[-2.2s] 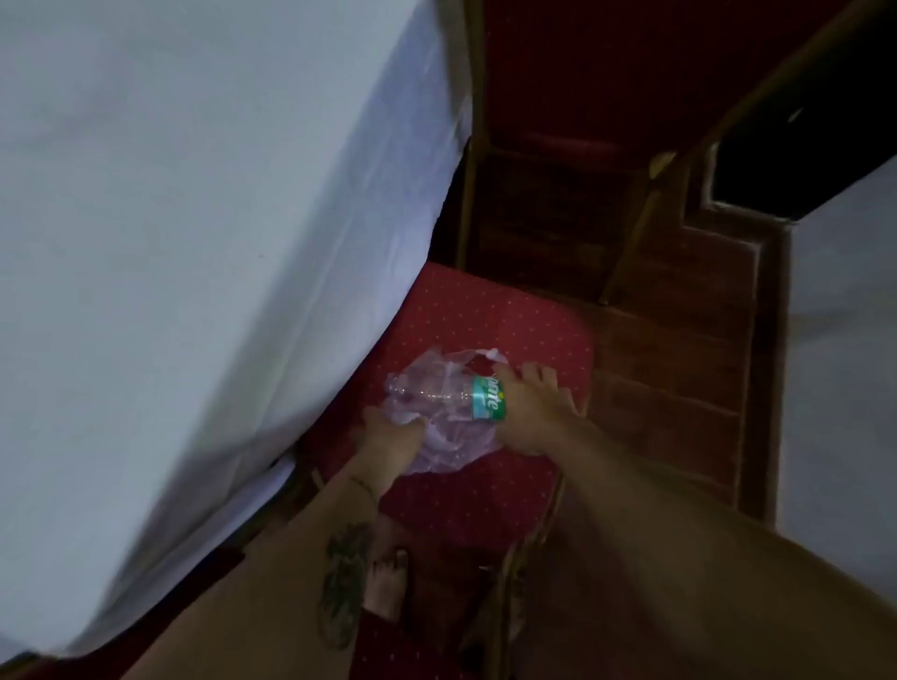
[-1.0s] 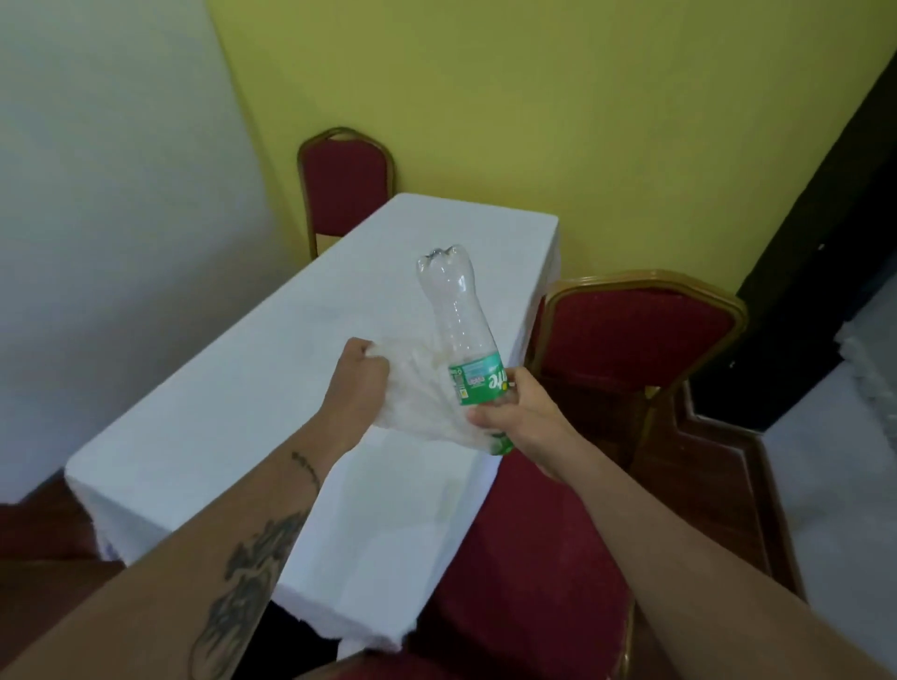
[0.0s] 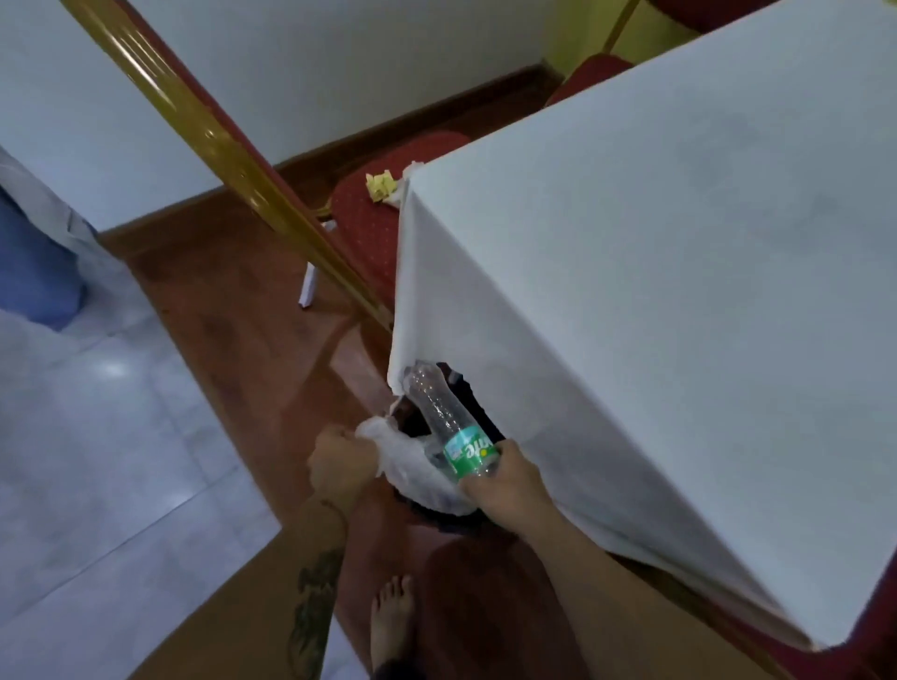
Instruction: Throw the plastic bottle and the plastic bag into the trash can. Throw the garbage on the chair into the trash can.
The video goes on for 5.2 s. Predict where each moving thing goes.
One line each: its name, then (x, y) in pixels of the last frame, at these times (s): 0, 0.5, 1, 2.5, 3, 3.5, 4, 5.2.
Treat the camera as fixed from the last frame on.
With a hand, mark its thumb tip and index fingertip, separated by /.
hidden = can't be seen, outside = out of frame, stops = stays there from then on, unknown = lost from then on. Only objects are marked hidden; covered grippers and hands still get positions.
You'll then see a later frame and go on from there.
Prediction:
clear plastic bottle with green label: (451, 421) (477, 456) (462, 484) stops
translucent plastic bag: (413, 470) (446, 477) (438, 471) stops
left hand: (349, 441)/(345, 439) (427, 444)/(430, 442) (461, 397)/(470, 395) outside outside outside outside outside
right hand: (462, 480)/(486, 456) (482, 472)/(514, 464) (492, 451)/(499, 422) unknown

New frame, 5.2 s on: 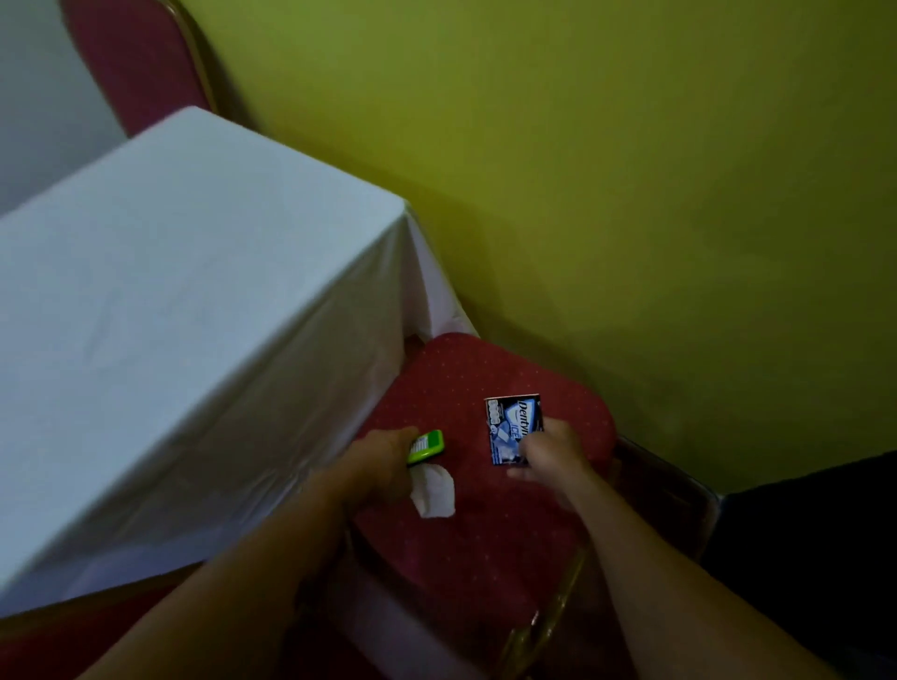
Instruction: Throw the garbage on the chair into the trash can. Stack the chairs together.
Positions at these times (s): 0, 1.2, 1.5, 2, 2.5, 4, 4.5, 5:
green packet with white tissue: (429, 467) hidden hidden hidden outside outside stops

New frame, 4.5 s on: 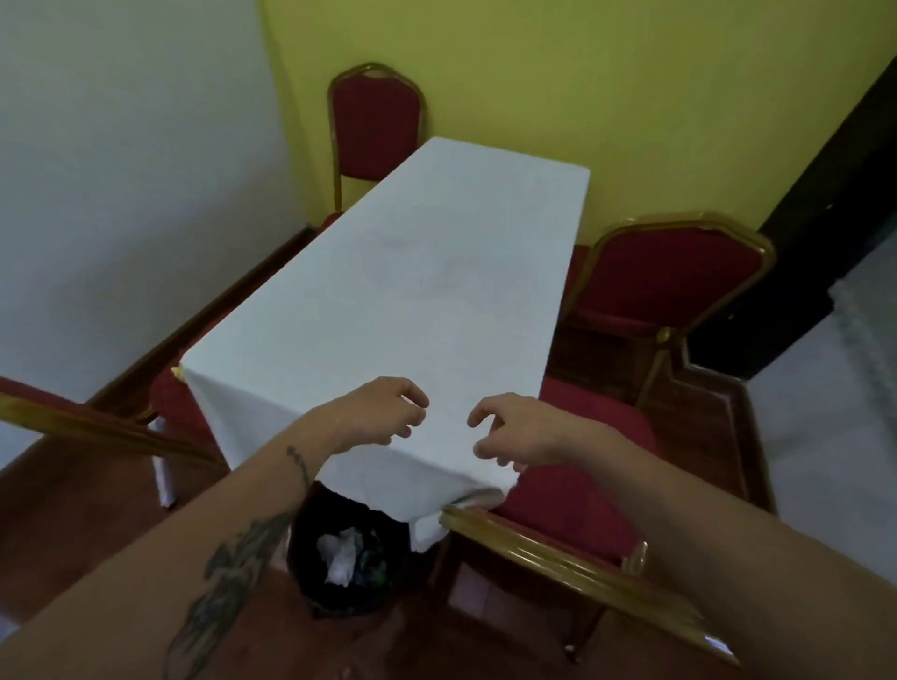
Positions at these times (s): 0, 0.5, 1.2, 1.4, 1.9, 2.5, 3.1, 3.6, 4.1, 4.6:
red chair with gold frame: (575, 505) (626, 511) (649, 526) (659, 523) (671, 488) (677, 471) (723, 457) (685, 405) (664, 365) (690, 346)
left hand: (419, 416)/(427, 409) (588, 613)/(605, 572) (671, 643)/(652, 597) (702, 625)/(681, 562) (721, 578)/(704, 547) (766, 551)/(736, 500) (780, 530)/(727, 489) (766, 460)/(710, 438) (710, 406)/(664, 384) (704, 398)/(649, 383)
right hand: (478, 449)/(469, 425) (718, 643)/(674, 592) (887, 675)/(778, 615) outside/(810, 577) (877, 512)/(837, 506) (841, 437)/(820, 389) (830, 405)/(835, 405) (770, 344)/(763, 326) (706, 304)/(688, 291) (680, 282)/(673, 291)

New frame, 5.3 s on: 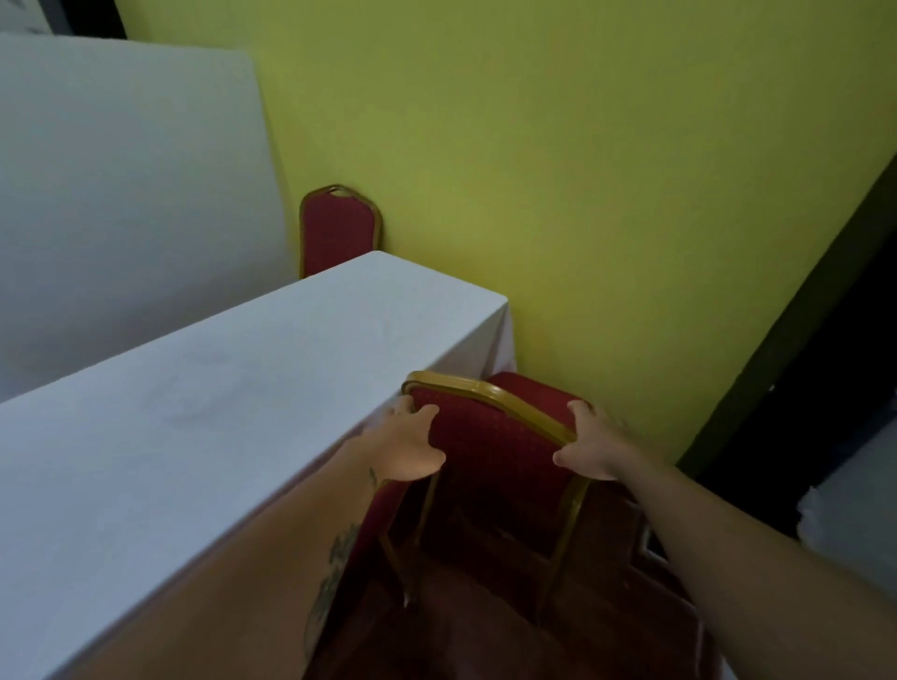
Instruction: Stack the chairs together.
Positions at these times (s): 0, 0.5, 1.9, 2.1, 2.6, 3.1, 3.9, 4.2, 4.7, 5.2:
red chair with gold frame: (498, 449) (513, 425) (517, 471) (510, 466) (511, 461) (517, 459) (523, 439) (513, 427) (483, 402) (485, 400)
left hand: (438, 454)/(434, 409) (448, 396)/(461, 386) (544, 512)/(509, 496) (558, 511)/(508, 497) (558, 507)/(513, 494) (589, 502)/(558, 493) (595, 447)/(571, 447) (554, 437)/(532, 440) (489, 416)/(479, 418) (492, 409)/(481, 409)
right hand: (555, 456)/(573, 403) (542, 443)/(536, 429) (655, 434)/(651, 422) (635, 413)/(636, 401) (630, 398)/(621, 405) (630, 393)/(628, 402) (596, 369)/(598, 373) (567, 359)/(571, 363) (515, 338)/(520, 343) (517, 334)/(528, 340)

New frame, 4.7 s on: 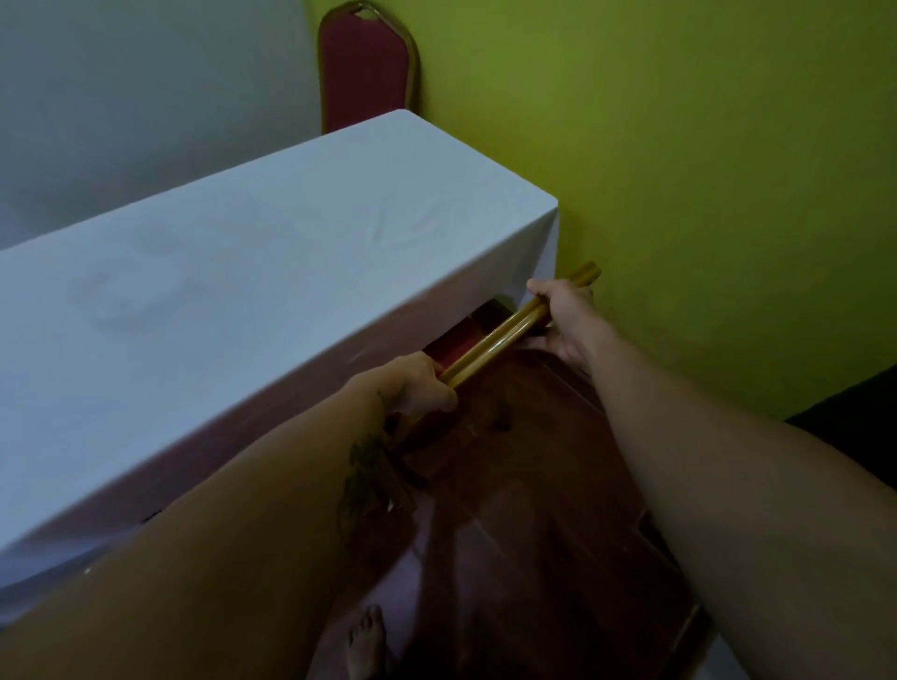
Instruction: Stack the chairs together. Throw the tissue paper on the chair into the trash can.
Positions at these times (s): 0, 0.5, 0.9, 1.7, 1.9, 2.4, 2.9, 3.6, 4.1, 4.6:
red chair with gold frame: (182, 518) (182, 518) (244, 492) (356, 446) (303, 479) (321, 473) stops
red chair with gold frame: (484, 351) (477, 343) (478, 340) (544, 325) stops
white tissue with large yellow paper wad: hidden hidden hidden hidden hidden hidden hidden hidden outside (1, 264)
left hand: (454, 403)/(447, 397) (458, 398)/(451, 385) (453, 394)/(448, 384) (331, 420)/(360, 408) (243, 484)/(260, 483) outside outside outside outside outside
right hand: (525, 288)/(537, 292) (531, 281)/(550, 289) (519, 296)/(538, 302) (398, 394)/(438, 355) (288, 457)/(316, 401) outside/(19, 447) outside outside outside outside/(16, 258)

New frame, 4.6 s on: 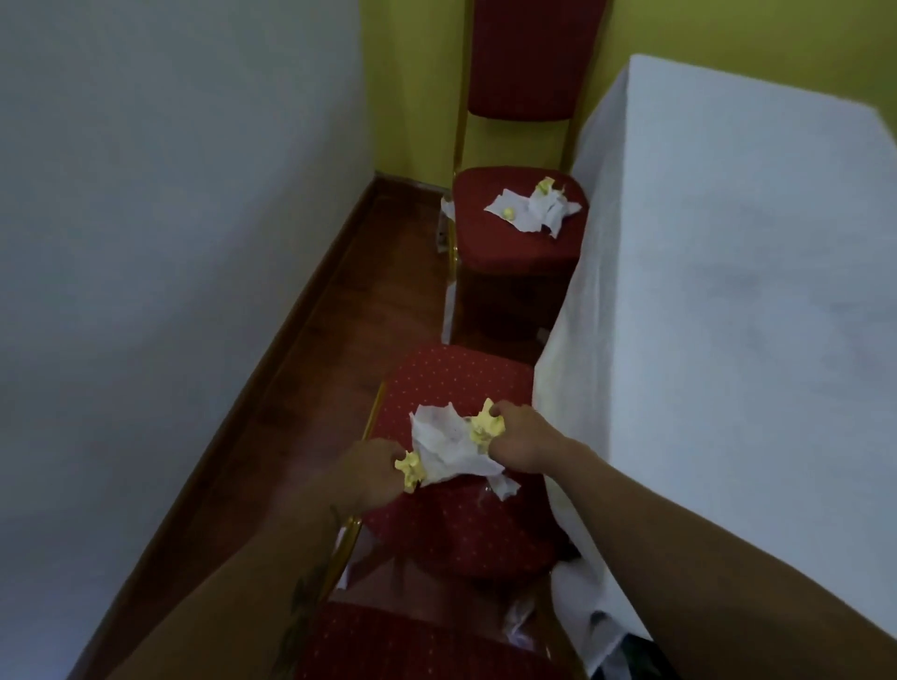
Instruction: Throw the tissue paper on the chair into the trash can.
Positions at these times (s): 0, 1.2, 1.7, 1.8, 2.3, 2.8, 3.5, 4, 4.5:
white tissue with small yellow paper wad: (423, 457) (440, 436) (413, 434) (423, 436) (418, 454) (407, 438) (754, 433) outside outside
white tissue with large yellow paper wad: (485, 432) (475, 452) (482, 454) (482, 454) (475, 467) (485, 440) outside outside outside
left hand: (407, 464)/(408, 465) (457, 480)/(453, 440) (409, 449)/(405, 416) (418, 448)/(419, 413) (404, 467)/(403, 454) (398, 437)/(400, 429) (816, 449)/(817, 456) outside outside
right hand: (493, 449)/(491, 412) (486, 437)/(473, 445) (487, 445)/(509, 433) (491, 437)/(507, 429) (469, 514)/(476, 463) (472, 443)/(484, 445) outside outside outside

